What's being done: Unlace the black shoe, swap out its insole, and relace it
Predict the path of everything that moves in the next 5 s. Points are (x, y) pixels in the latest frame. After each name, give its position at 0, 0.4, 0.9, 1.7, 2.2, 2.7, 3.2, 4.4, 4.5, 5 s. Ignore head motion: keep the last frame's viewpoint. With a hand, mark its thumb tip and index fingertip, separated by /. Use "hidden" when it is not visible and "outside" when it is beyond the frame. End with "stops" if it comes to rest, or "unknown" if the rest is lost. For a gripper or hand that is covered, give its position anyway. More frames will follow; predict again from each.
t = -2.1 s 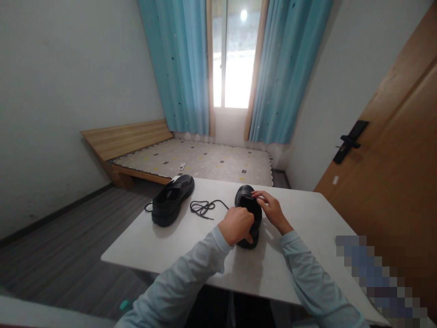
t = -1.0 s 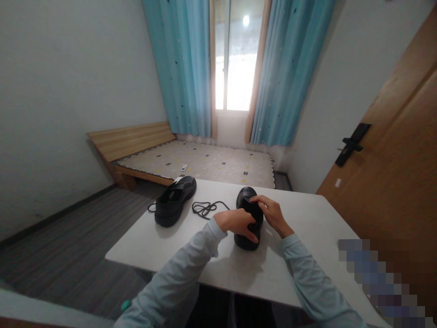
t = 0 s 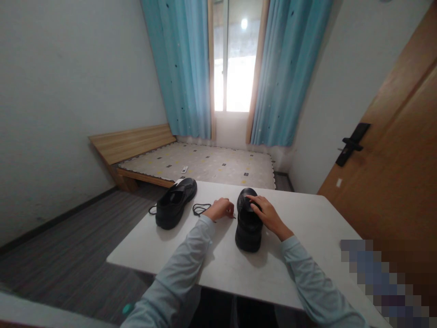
black shoelace: (202, 210) (202, 210) (203, 210) (204, 211) (204, 211) (206, 211) (208, 210) (214, 207) stops
left hand: (232, 218)/(232, 215) (235, 194)/(234, 194) (237, 197)/(237, 198) (238, 196)/(239, 197) (239, 196)/(240, 197) (239, 196)/(241, 197) (239, 195)/(242, 192) (246, 196)/(250, 194) (247, 196)/(249, 197) (251, 192)/(252, 195)
right hand: (251, 204)/(245, 197) (249, 205)/(246, 190) (247, 207)/(243, 201) (250, 204)/(246, 193) (250, 198)/(246, 196) (248, 198)/(246, 195) (248, 198)/(246, 197) (254, 193)/(251, 194) (254, 193)/(251, 194) (249, 200)/(253, 185)

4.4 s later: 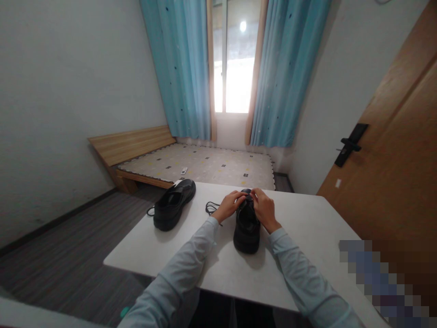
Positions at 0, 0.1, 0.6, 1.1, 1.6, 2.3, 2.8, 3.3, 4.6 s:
black shoelace: (212, 209) (212, 208) (216, 207) (217, 209) (217, 209) (217, 208) (219, 207) (231, 209) (232, 202)
left hand: (244, 197)/(248, 195) (246, 197)/(248, 198) (249, 193)/(250, 196) (252, 200)/(255, 200) (255, 201)/(255, 200) (253, 201)/(254, 201) (254, 201)/(255, 198) (248, 194)/(253, 194) (231, 190)/(232, 191)
right hand: (252, 194)/(250, 195) (252, 194)/(250, 195) (248, 201)/(252, 186) (264, 200)/(259, 192) (265, 200)/(261, 193) (259, 198)/(261, 199) (258, 200)/(263, 205) (270, 196)/(274, 200) (286, 183)/(287, 187)

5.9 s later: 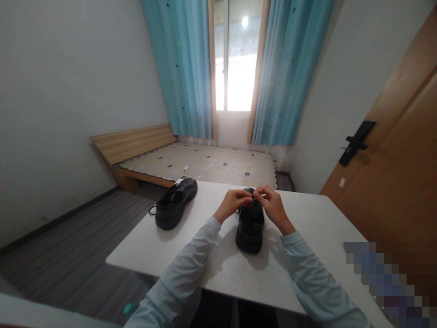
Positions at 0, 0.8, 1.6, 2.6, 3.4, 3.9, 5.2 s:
black shoelace: (240, 206) (240, 206) (240, 202) (239, 186) (254, 175) (248, 167) (237, 174)
left hand: (255, 200)/(253, 200) (248, 191)/(245, 194) (246, 188)/(242, 190) (250, 154)/(243, 157) (258, 127)/(253, 128) (257, 110)/(254, 116) (245, 130)/(243, 130)
right hand: (254, 193)/(255, 197) (257, 195)/(255, 200) (265, 189)/(264, 194) (246, 201)/(252, 193) (246, 202)/(252, 191) stops

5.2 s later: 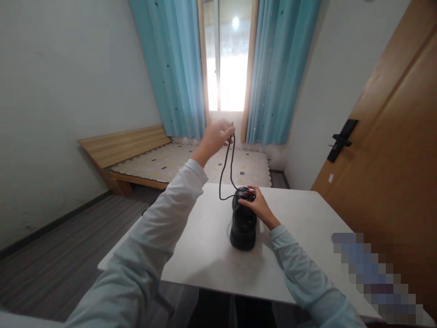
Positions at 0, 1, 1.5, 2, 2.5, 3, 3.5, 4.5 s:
black shoelace: (227, 173) (224, 199) (225, 202) (221, 204) (223, 205) (227, 204) (230, 198) (258, 191)
left hand: (233, 129)/(232, 129) (215, 181)/(214, 181) (233, 193)/(232, 193) (233, 198)/(235, 199) (236, 198)/(235, 199) (227, 203)/(232, 198) (228, 197)/(229, 197) (242, 207)/(241, 193)
right hand: (239, 201)/(247, 188) (240, 200)/(248, 189) (241, 200)/(241, 198) (244, 197)/(238, 200) (240, 203)/(238, 202) (243, 197)/(242, 200) (256, 185)/(255, 188) (306, 172)/(305, 176)

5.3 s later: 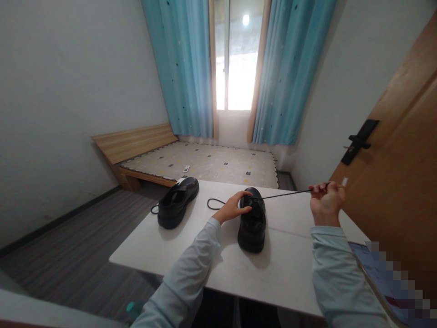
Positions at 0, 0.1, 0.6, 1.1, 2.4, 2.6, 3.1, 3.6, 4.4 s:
black shoelace: (272, 197) (272, 196) (264, 198) (263, 201) (266, 207) (266, 207) (266, 207) (266, 204) (255, 204)
left hand: (251, 209)/(252, 196) (251, 209)/(253, 196) (252, 208)/(254, 197) (252, 209)/(254, 197) (254, 210)/(258, 204) stops
right hand: (328, 178)/(329, 184) (323, 175)/(324, 179) (271, 196)/(269, 193) (267, 202)/(266, 198) (261, 202)/(264, 205) (258, 205)/(264, 206) (257, 209)/(262, 205) (263, 204)/(262, 202) (256, 209)/(257, 195)

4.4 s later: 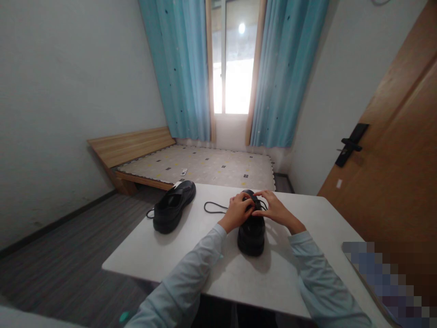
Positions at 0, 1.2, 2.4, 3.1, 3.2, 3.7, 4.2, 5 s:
black shoelace: (251, 207) (231, 205) (236, 213) (232, 207) (232, 207) (232, 207) (234, 206) (239, 218)
left hand: (254, 208)/(255, 206) (224, 182)/(225, 187) (232, 195)/(236, 204) (221, 214)/(222, 213) (221, 215)/(223, 213) (217, 204)/(222, 202) (234, 195)/(236, 196) (248, 200)/(249, 198)
right hand: (252, 212)/(253, 197) (251, 213)/(250, 196) (252, 213)/(250, 197) (251, 213)/(250, 197) (251, 213)/(250, 197) (251, 213)/(250, 197) (261, 192)/(259, 193) (250, 200)/(250, 202)

